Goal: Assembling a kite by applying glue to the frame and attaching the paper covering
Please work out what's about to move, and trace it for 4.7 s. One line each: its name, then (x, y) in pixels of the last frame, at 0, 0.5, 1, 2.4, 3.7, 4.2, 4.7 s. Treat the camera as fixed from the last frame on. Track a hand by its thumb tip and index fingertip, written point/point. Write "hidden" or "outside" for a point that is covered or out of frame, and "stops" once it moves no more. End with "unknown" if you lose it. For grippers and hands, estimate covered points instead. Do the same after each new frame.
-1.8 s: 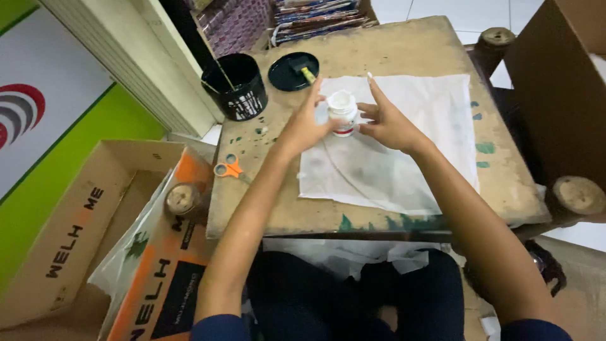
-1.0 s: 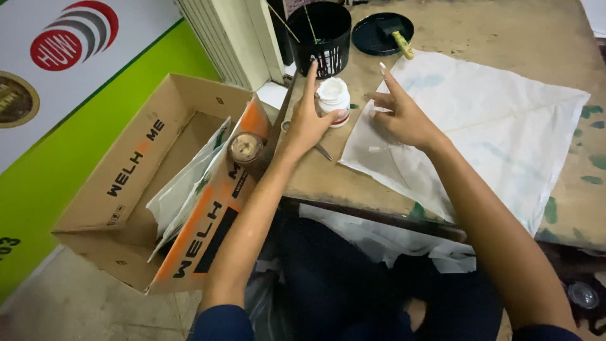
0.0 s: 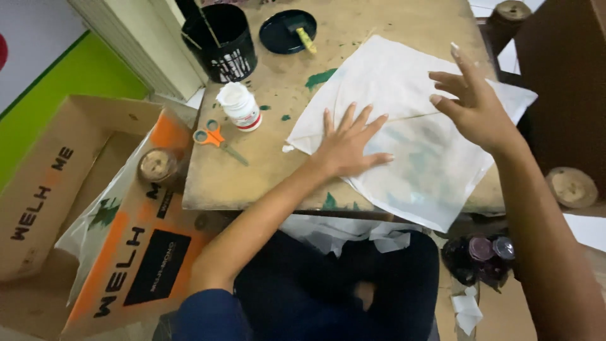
white paper kite with bamboo frame: (407, 128) (400, 113) (397, 124) (390, 94) (387, 87) stops
left hand: (391, 158)/(384, 116) (363, 100)/(359, 73) (366, 151)/(367, 113) (344, 128)/(347, 89) (336, 143)/(342, 133) (339, 149)/(344, 132) (331, 137)/(341, 129)
right hand: (435, 103)/(452, 51) (446, 113)/(464, 61) (446, 115)/(460, 65) (445, 127)/(457, 73) (434, 159)/(432, 128) (430, 158)/(431, 125) (429, 162)/(430, 126)

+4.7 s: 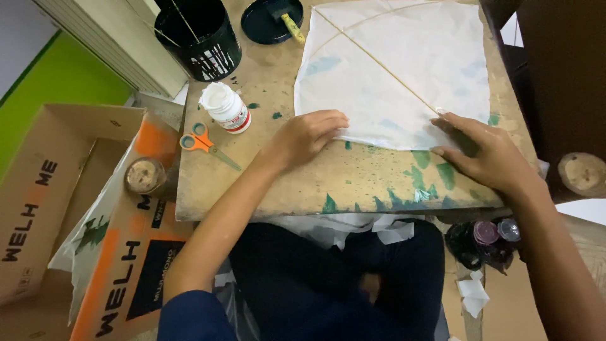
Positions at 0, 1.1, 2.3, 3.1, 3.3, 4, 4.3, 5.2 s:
left hand: (334, 134)/(344, 124) (341, 135)/(349, 124) (344, 137)/(352, 128) (346, 134)/(357, 128) (346, 134)/(357, 126) (343, 141)/(347, 125) (334, 135)/(340, 126) (315, 148)/(321, 119)
right hand: (442, 155)/(442, 115) (442, 151)/(440, 119) (445, 152)/(442, 124) (431, 152)/(428, 124) (434, 152)/(431, 122) (454, 149)/(456, 116) (459, 146)/(461, 114) (384, 151)/(376, 110)

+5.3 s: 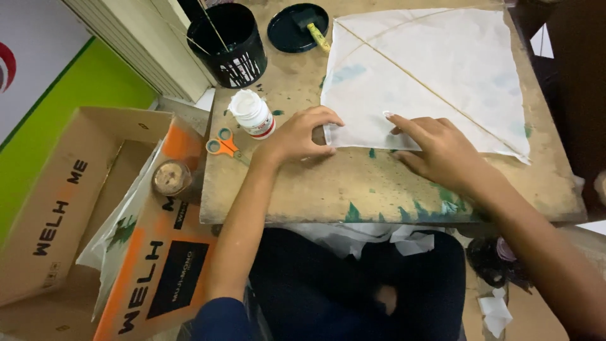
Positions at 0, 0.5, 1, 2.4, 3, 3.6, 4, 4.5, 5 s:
white paper kite with bamboo frame: (423, 81) (424, 79) (423, 77) (425, 77) (410, 84) (409, 85) (407, 82) (407, 81) (403, 83)
left hand: (335, 153)/(342, 126) (329, 151)/(343, 126) (328, 147)/(343, 126) (349, 136)/(352, 122) (444, 154)/(440, 140) (440, 142)/(450, 137) (446, 150)/(455, 127) (439, 144)/(447, 126) (458, 149)/(464, 110)
right hand: (399, 154)/(389, 114) (397, 143)/(389, 111) (397, 139)/(391, 109) (456, 142)/(461, 105) (512, 167)/(511, 120) (524, 153)/(518, 122) (514, 160)/(517, 122) (516, 154)/(518, 118) (496, 156)/(518, 110)

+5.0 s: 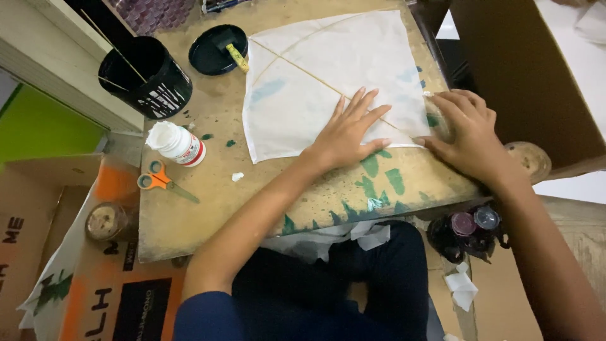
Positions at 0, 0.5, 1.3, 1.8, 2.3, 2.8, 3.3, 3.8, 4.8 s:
white glue jar with red label: (177, 144) (177, 144) (177, 144) (177, 144) (177, 144) (181, 132) (197, 114) (214, 123) (227, 124)
white paper kite with bamboo frame: (333, 86) (333, 85) (337, 86) (342, 87) (348, 76) stops
left hand: (386, 142)/(386, 105) (385, 141)/(388, 98) (389, 142)/(393, 105) (354, 121)/(352, 83) (191, 122)/(174, 95) (194, 148)/(162, 118) (220, 132)/(192, 94) (227, 140)/(211, 104) (237, 140)/(219, 104)
right hand: (419, 144)/(429, 98) (410, 145)/(422, 99) (421, 134)/(425, 99) (435, 117)/(436, 83) (262, 102)/(250, 66) (206, 126)/(185, 101) (221, 115)/(198, 90) (260, 138)/(242, 123) (259, 144)/(240, 125)

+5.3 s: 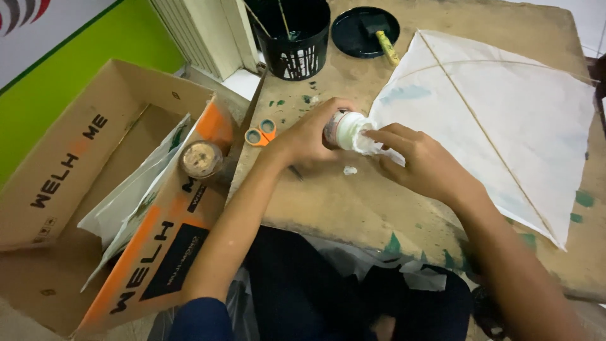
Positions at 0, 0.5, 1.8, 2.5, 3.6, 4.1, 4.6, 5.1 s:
white glue jar with red label: (348, 132) (353, 132) (361, 132) (358, 138) stops
left hand: (348, 156)/(359, 110) (351, 154)/(360, 108) (362, 156)/(372, 112) (365, 161)/(370, 116) (362, 158)/(371, 117) (342, 149)/(372, 116) (350, 161)/(375, 120) (355, 158)/(365, 118)
right hand: (382, 160)/(365, 135) (384, 160)/(372, 142) (386, 168)/(373, 143) (391, 163)/(376, 140) (386, 165)/(370, 147) (387, 165)/(374, 148) (384, 165)/(374, 155) (389, 165)/(375, 141)

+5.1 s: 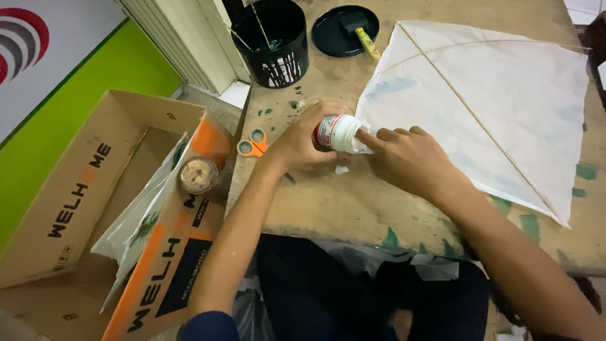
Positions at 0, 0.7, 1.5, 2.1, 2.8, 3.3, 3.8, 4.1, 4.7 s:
white glue jar with red label: (341, 134) (339, 137) (345, 142) (334, 135) (335, 130) (327, 146) (337, 138) (340, 134) (342, 130)
left hand: (343, 155)/(346, 114) (341, 160)/(349, 115) (342, 162)/(354, 120) (335, 158)/(340, 114) (337, 155)/(340, 114) (329, 126)/(333, 106) (342, 168)/(344, 119) (344, 164)/(345, 115) (350, 154)/(348, 110)
right hand: (379, 157)/(361, 135) (374, 155)/(363, 139) (379, 165)/(375, 156) (376, 160)/(359, 145) (376, 157)/(354, 131) (365, 148)/(351, 142) (377, 153)/(358, 133) (378, 153)/(355, 125) (376, 153)/(358, 128)

